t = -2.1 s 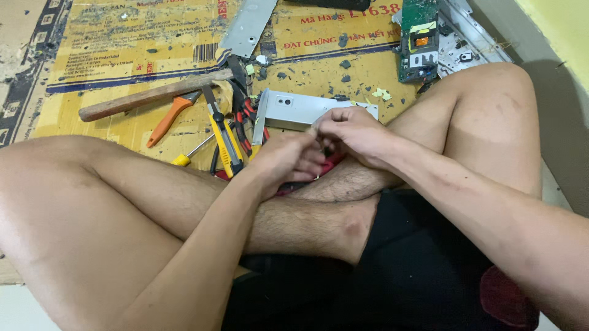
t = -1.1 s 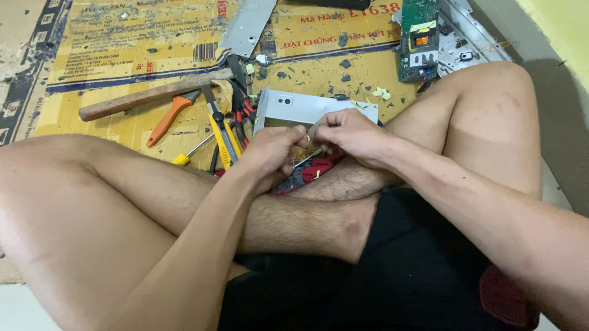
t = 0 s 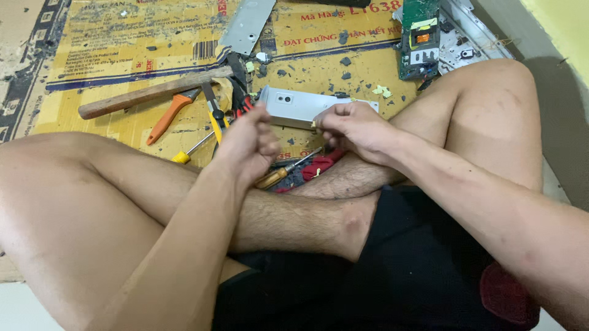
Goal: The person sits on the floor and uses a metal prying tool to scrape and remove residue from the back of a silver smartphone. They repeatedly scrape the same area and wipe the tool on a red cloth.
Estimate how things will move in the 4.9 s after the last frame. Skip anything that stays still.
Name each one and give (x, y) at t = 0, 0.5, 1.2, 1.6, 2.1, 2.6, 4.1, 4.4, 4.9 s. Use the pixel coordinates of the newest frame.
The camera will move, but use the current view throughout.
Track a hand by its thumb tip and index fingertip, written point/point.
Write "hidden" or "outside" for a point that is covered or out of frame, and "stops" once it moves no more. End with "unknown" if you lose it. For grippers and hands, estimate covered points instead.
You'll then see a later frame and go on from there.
small black coil bobbin: (315, 125) (313, 131) (320, 122) (322, 118) (333, 106) (313, 134) (328, 105) (315, 125) (315, 126)
left hand: (265, 110)/(260, 119) (232, 101)/(248, 101) (295, 121)/(302, 136) (281, 114)/(288, 128) (209, 114)/(215, 112) (308, 136)/(315, 148) (224, 101)/(222, 107) (231, 107)/(240, 104) (294, 119)/(299, 133)
right hand: (317, 124)/(316, 124) (315, 129)/(313, 128) (319, 121)/(310, 118) (320, 114)/(322, 112) (331, 102)/(335, 101) (310, 128)/(311, 126) (330, 103)/(327, 101) (316, 120)/(314, 119) (315, 120)/(314, 120)

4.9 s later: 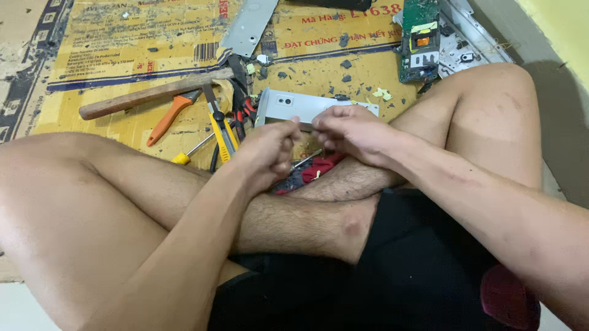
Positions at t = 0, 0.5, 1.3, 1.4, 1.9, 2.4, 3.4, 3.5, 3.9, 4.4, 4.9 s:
small black coil bobbin: (315, 128) (333, 102) (319, 116) (323, 112) (316, 127) (310, 126) (304, 137) (307, 137) (319, 117) (324, 109) (305, 141)
left hand: (294, 120)/(299, 134) (205, 104)/(204, 118) (266, 107)/(263, 114) (252, 104)/(254, 111) (222, 99)/(229, 100) (291, 120)/(303, 133) (301, 128)/(310, 139) (301, 132)/(308, 148) (269, 109)/(281, 122) (208, 106)/(218, 111) (269, 101)/(270, 122)
right hand: (315, 122)/(313, 122) (332, 101)/(329, 101) (321, 112)/(320, 110) (323, 109)/(322, 108) (314, 125)/(315, 121) (311, 126)/(311, 121) (305, 139)/(305, 134) (306, 136)/(306, 131) (321, 115)/(319, 111) (323, 108)/(326, 104) (304, 141)/(304, 137)

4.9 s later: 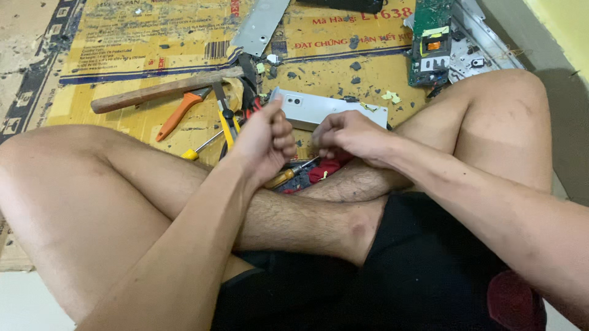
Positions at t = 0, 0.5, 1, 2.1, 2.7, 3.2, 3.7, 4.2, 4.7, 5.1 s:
small black coil bobbin: (315, 141) (321, 130) (329, 117) (319, 128) (320, 136) (330, 125) (334, 118) (338, 109) (325, 131) (332, 124)
left hand: (281, 100)/(282, 121) (311, 134)/(301, 145) (246, 104)/(256, 116) (298, 117)/(302, 121) (270, 112)/(278, 111) (215, 104)/(221, 101) (196, 98)/(204, 95) (209, 116)/(209, 110) (195, 115)/(194, 112) (191, 114)/(190, 111)
right hand: (314, 141)/(314, 137) (321, 125)/(316, 125) (330, 115)/(328, 116) (318, 128)/(320, 123) (315, 139)/(316, 135) (330, 125)/(328, 121) (337, 117)/(327, 113) (344, 106)/(337, 105) (323, 128)/(326, 129) (333, 122)/(331, 122)

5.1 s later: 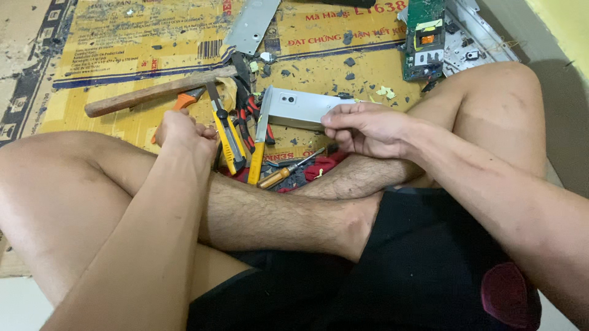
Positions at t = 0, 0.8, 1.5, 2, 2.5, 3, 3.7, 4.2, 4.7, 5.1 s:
small black coil bobbin: (325, 122) (317, 129) (310, 133) (308, 131) (320, 117) hidden hidden hidden hidden hidden
thin copper wire: hidden hidden hidden (301, 138) (297, 127) (293, 115) (284, 98) hidden hidden hidden
left hand: (184, 115)/(183, 113) (318, 126)/(322, 143) (304, 129)/(311, 134) (307, 126)/(301, 142) (272, 113)/(272, 124) (275, 81)/(304, 101) (269, 41)/(289, 65) (158, 75)/(171, 76) (286, 141)/(283, 138) (285, 139)/(279, 135)
right hand: (326, 121)/(324, 120) (309, 135)/(309, 132) (309, 134)/(309, 129) (310, 130)/(310, 134) (328, 109)/(322, 114) (280, 124)/(283, 132) (304, 85)/(305, 97) (455, 33)/(456, 29) (365, 74)/(362, 77) (335, 86)/(338, 96)

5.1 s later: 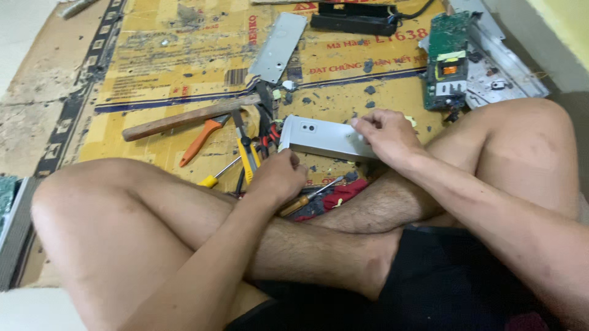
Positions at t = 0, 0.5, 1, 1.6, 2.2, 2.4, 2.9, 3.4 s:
small yellow-taped coil: hidden hidden (308, 154) (306, 164) (319, 161) (320, 160) stops
left hand: (305, 169)/(299, 164) (301, 167)/(294, 159) (304, 160)/(301, 156) (304, 165)/(304, 157) (317, 166)/(314, 163) (318, 166)/(314, 159) (316, 166)/(315, 158) (314, 157)/(314, 157)
right hand: (355, 119)/(358, 127) (341, 134)/(332, 135) (310, 155)/(306, 152) (308, 160)/(309, 164) (319, 157)/(319, 164) stops

